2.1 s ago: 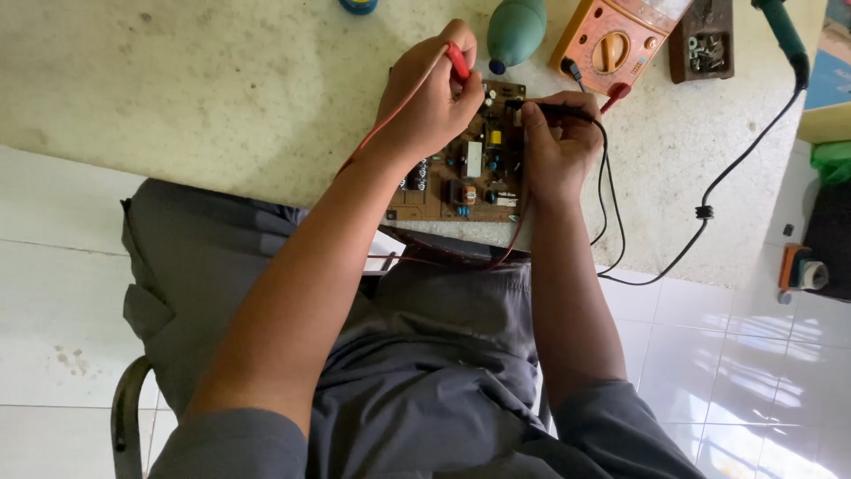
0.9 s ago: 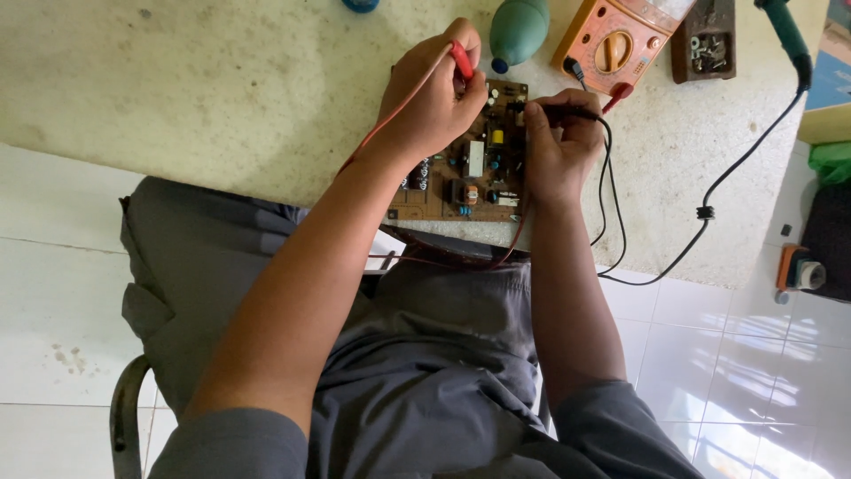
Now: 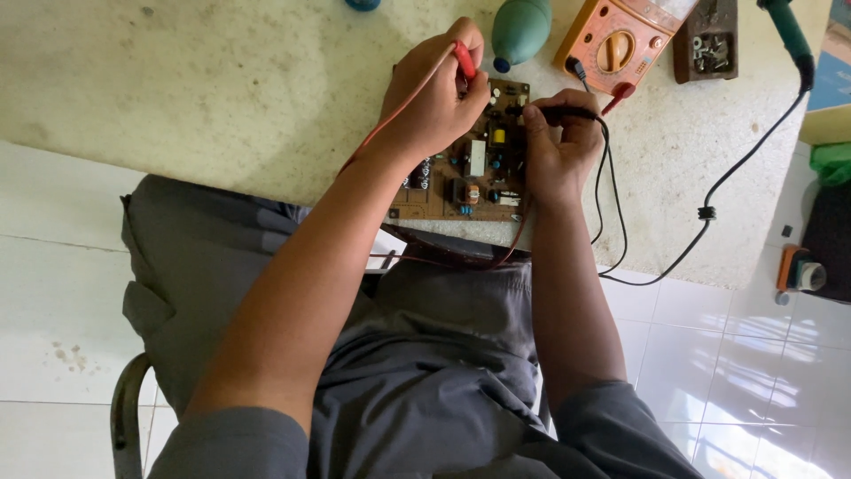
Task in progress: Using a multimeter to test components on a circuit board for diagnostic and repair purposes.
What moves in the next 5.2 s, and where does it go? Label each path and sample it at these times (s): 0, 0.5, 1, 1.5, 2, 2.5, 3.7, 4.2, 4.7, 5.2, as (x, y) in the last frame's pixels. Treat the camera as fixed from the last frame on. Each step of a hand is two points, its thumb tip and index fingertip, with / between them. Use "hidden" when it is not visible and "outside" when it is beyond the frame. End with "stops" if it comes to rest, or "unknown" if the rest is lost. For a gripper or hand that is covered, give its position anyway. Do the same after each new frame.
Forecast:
red multimeter probe: (467, 61) (473, 53) (467, 49) (475, 51) (455, 39) (449, 30) (456, 29) (458, 31) (457, 28) (451, 26)
left hand: (478, 71)/(469, 73) (492, 67)/(486, 54) (482, 58)/(478, 51) (488, 57)/(483, 58) (471, 45)/(465, 47) (461, 40)/(456, 53) stops

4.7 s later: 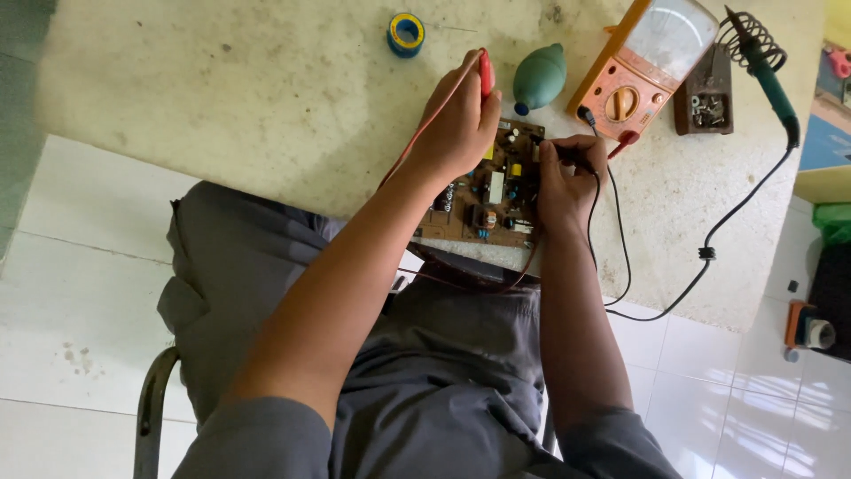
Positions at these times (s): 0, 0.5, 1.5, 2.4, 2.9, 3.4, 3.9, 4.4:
red multimeter probe: (487, 77) (481, 75) (440, 73) stops
left hand: (495, 88)/(489, 94) (491, 85)/(485, 96) (463, 91)/(457, 86) stops

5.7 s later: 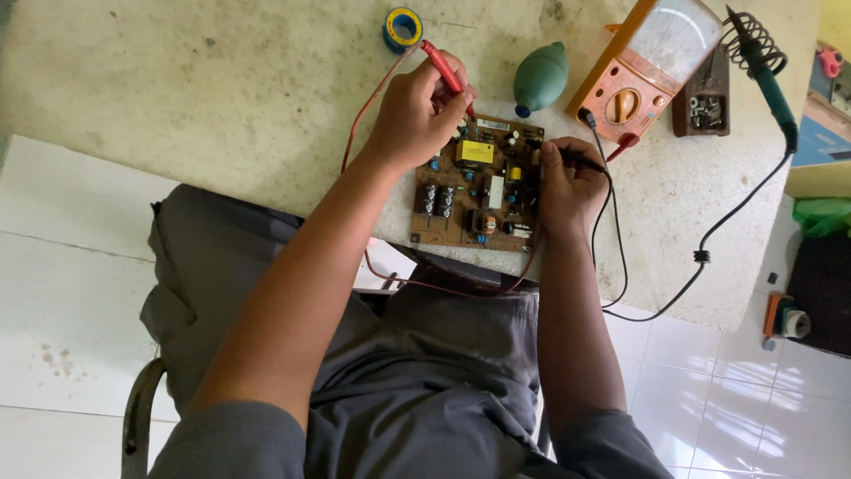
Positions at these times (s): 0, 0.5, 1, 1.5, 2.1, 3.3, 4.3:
right hand: (547, 144)/(554, 145) (547, 145)/(555, 145) (546, 144)/(553, 146) (547, 145)/(552, 147) (549, 145)/(550, 145) (565, 159)/(565, 164) (562, 154)/(562, 160)

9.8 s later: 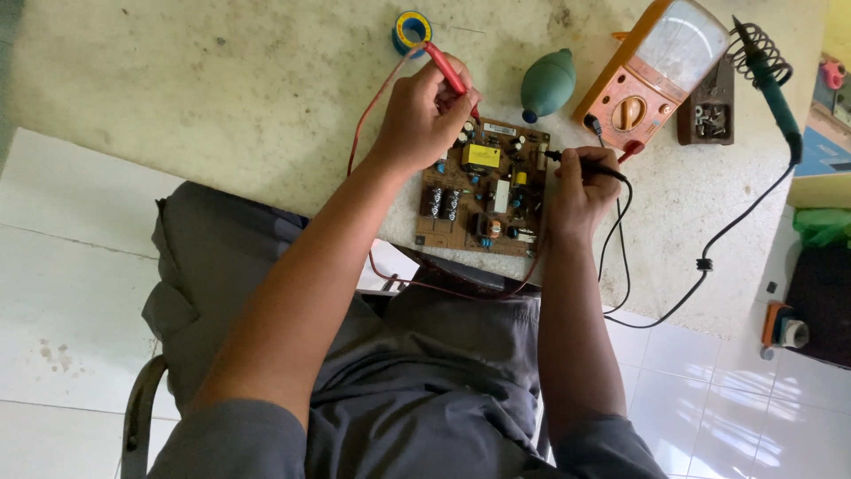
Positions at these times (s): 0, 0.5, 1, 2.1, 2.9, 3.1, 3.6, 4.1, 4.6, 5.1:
red multimeter probe: (452, 77) (404, 125) (428, 143) (440, 149) (435, 147) (441, 143) (448, 156) (445, 155) (439, 149) (436, 145)
black multimeter probe: (580, 162) (586, 174) (526, 199) (518, 194) stops
left hand: (476, 95)/(471, 91) (439, 141)/(432, 131) (457, 161)/(452, 154) (456, 160)/(458, 153) (459, 164)/(458, 155) (460, 164)/(461, 153) (464, 166)/(461, 164) (462, 165)/(458, 164) (456, 161)/(454, 158) (456, 159)/(453, 152)
right hand: (570, 152)/(572, 159) (571, 156)/(572, 166) (507, 184)/(510, 186) (495, 182)/(500, 182) stops

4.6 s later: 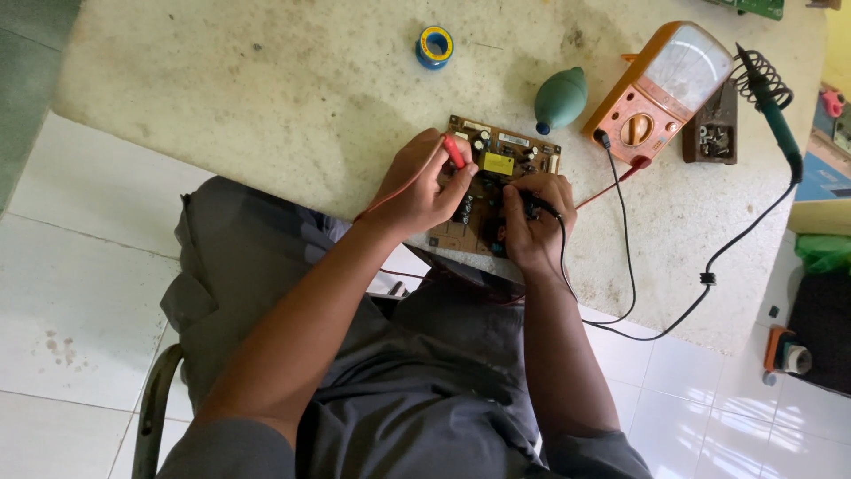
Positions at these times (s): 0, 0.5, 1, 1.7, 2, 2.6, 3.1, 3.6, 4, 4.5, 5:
black multimeter probe: (529, 197) (529, 197) (533, 199) (533, 198) (533, 198) (533, 199) (532, 198) (547, 193) (524, 163) (516, 147) (517, 147)
right hand: (508, 184)/(512, 184) (510, 183)/(513, 182) (519, 186)/(522, 187) (517, 183)/(519, 185) (515, 183)/(518, 186) (517, 183)/(519, 187) (517, 183)/(519, 186) (529, 182)/(545, 182) (507, 148)/(513, 152) (494, 135)/(500, 147) (492, 134)/(497, 145)

